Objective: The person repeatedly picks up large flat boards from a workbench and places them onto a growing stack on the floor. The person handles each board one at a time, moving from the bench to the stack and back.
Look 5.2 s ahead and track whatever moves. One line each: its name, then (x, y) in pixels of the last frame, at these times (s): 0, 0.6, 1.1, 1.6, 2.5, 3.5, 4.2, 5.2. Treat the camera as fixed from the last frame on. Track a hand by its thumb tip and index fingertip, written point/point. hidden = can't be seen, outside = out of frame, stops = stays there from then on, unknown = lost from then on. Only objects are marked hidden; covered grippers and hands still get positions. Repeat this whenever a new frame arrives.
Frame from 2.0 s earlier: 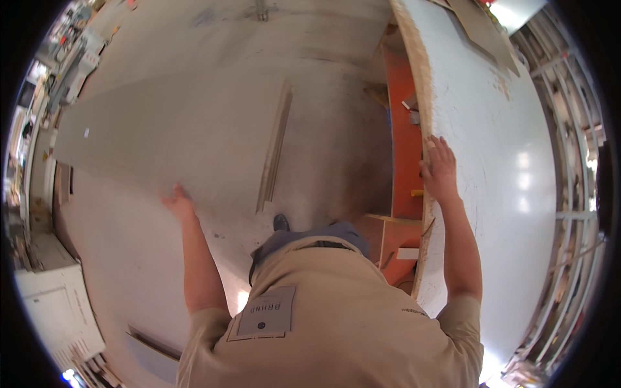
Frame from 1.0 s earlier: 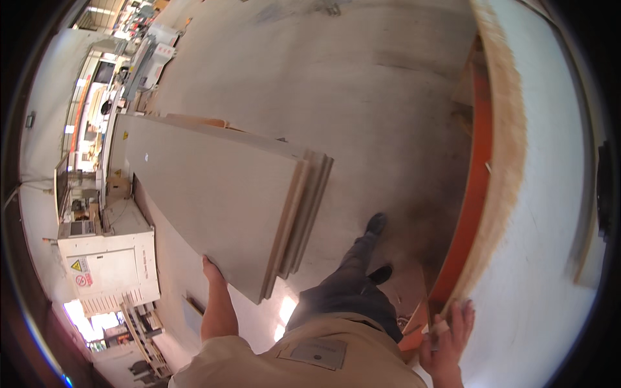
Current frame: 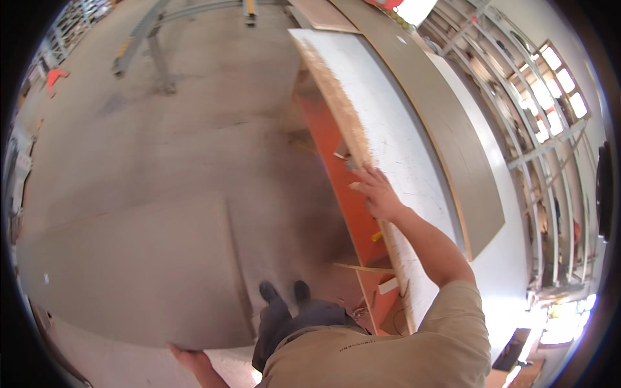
long grey-brown wood-grain board: (121, 276) (101, 263) (78, 267) (61, 275) (52, 257) (61, 249) (109, 251) (109, 254)
long grey-brown wood-grain board: (432, 97) (432, 97) (432, 97) (432, 97) (432, 97) (432, 97) (432, 97) (514, 179)
left hand: (165, 337)/(171, 325) (105, 356)/(113, 346) (71, 319)/(77, 308) (70, 319)/(71, 308) (69, 314)/(73, 305) (81, 280)/(70, 265) (167, 292)/(158, 269) (387, 183)/(381, 163)
right hand: (373, 198)/(358, 184) (134, 213)/(135, 199) (79, 201)/(84, 193) (78, 210)/(88, 215) (73, 215)/(82, 221) (71, 268)/(62, 247) (411, 288)/(428, 269) (459, 280)/(473, 272)

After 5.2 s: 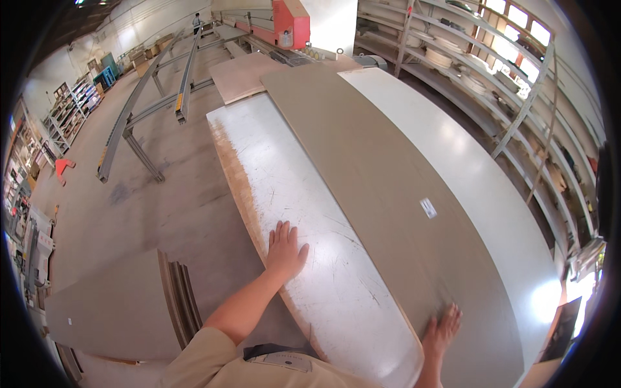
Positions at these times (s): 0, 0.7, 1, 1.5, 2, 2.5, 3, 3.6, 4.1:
long grey-brown wood-grain board: (408, 209) (376, 207) (333, 216) (242, 276) (201, 293) (186, 316) (171, 318) (155, 311) (163, 314)
left hand: (302, 244)/(291, 227) (305, 243)/(287, 226) (281, 261)/(262, 257) (268, 307)/(286, 304) (220, 333)/(235, 327) (192, 371)/(173, 365) (172, 378)/(165, 374) (123, 361)/(117, 357) (121, 355)/(111, 355)
right hand: (434, 321)/(453, 306) (460, 205)/(465, 199) (435, 207)/(448, 196) (361, 229)/(380, 209) (279, 239)/(292, 215) (220, 262)/(216, 236) (164, 278)/(158, 253) (129, 298)/(118, 283) (392, 238)/(401, 228)

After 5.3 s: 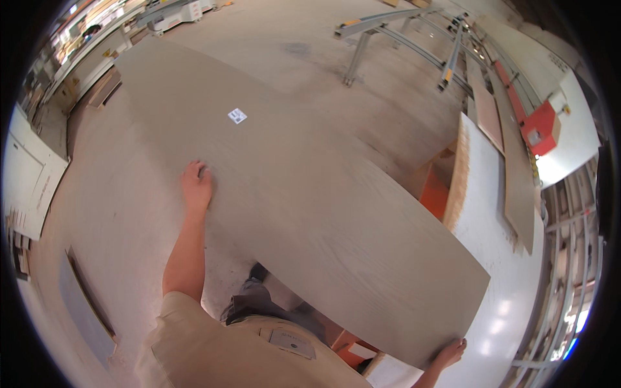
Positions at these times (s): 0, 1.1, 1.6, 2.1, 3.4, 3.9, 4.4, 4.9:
long grey-brown wood-grain board: (281, 179) (218, 131) (223, 120) (218, 105) (221, 115) stops
long grey-brown wood-grain board: (514, 160) (514, 160) (514, 160) (514, 160) (483, 323) (467, 318) (457, 293) (429, 269)
left hand: (210, 172)/(202, 162) (170, 125)/(161, 120) (180, 122)/(171, 115) (275, 195)/(273, 181) (440, 261)/(443, 240) (439, 262)/(441, 243) (435, 250)/(422, 237) (399, 273)/(395, 271)
right hand: (462, 339)/(464, 339) (316, 235)/(332, 228) (291, 221)/(317, 215) (460, 280)/(476, 272) outside outside (478, 328)/(488, 330) (463, 308)/(477, 307)

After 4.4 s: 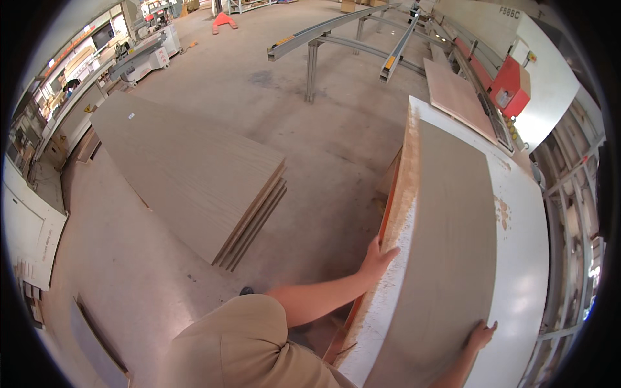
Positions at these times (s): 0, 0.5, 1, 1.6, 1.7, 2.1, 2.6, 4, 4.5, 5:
long grey-brown wood-grain board: (446, 291) (395, 272) (360, 243) (250, 219) (233, 212) (192, 198) (181, 179) (195, 197) (159, 170) (152, 161)
left hand: (396, 250)/(383, 238) (354, 281)/(353, 280) (302, 263)/(304, 265) (205, 252)/(208, 254) (193, 253)/(196, 254) (163, 247)/(165, 241) (135, 193)/(129, 194) (160, 202)/(153, 193) (150, 181)/(141, 174) (141, 165)/(135, 161)
right hand: (484, 322)/(497, 321) (456, 306)/(474, 301) (439, 271)/(461, 264) (329, 200)/(347, 186) (311, 192)/(328, 179) (254, 170)/(268, 155) (233, 171)/(230, 148) (459, 326)/(467, 327) (345, 289)/(367, 275) (286, 254)/(304, 233)

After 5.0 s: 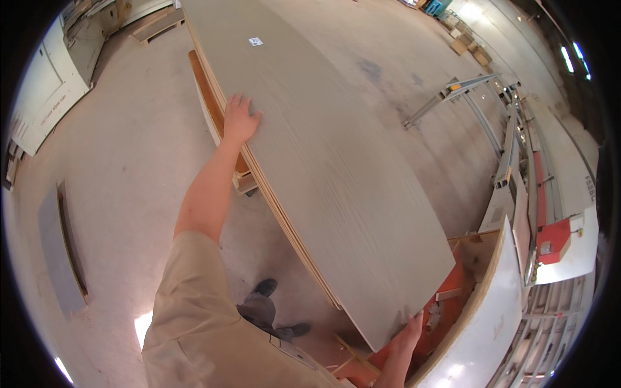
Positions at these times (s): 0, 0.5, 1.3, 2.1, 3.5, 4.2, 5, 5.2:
long grey-brown wood-grain board: (306, 136) (301, 121) (321, 146) stops
long grey-brown wood-grain board: hidden hidden (547, 257) (547, 257) (547, 257) (547, 257) (492, 340) (487, 360)
left hand: (257, 112)/(247, 99) (248, 103)/(241, 91) (390, 218)/(396, 198) (403, 216)/(407, 196) (461, 300)/(457, 300) (455, 327)/(463, 311) stops
right hand: (407, 316)/(419, 300) (391, 288)/(413, 277) (364, 309)/(386, 294) (417, 347)/(432, 339) (453, 338)/(467, 334) (430, 376)/(444, 371) (464, 362)/(469, 362) (446, 383)/(454, 383)

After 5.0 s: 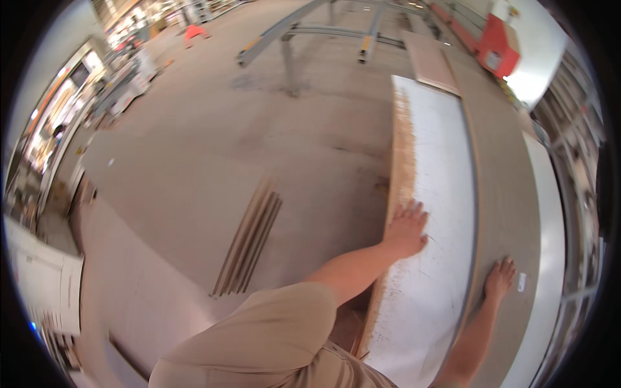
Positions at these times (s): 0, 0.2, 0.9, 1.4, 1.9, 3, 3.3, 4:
long grey-brown wood-grain board: (505, 213) (506, 252) (497, 251) (493, 261) (428, 296) (352, 246) (306, 236) (225, 232)
left hand: (424, 236)/(422, 213) (423, 234)/(422, 211) (433, 229)/(427, 206) (435, 225)/(425, 203) (394, 289)/(402, 288) (275, 281)/(292, 277) (237, 272)/(247, 269) (163, 267)/(170, 259)
right hand: (497, 261)/(509, 254) (489, 303)/(503, 295) (502, 343)/(511, 339) (521, 305)/(524, 309) (496, 297)/(506, 294) (446, 239)/(464, 231) (385, 211)/(409, 200) (245, 173)/(259, 156)

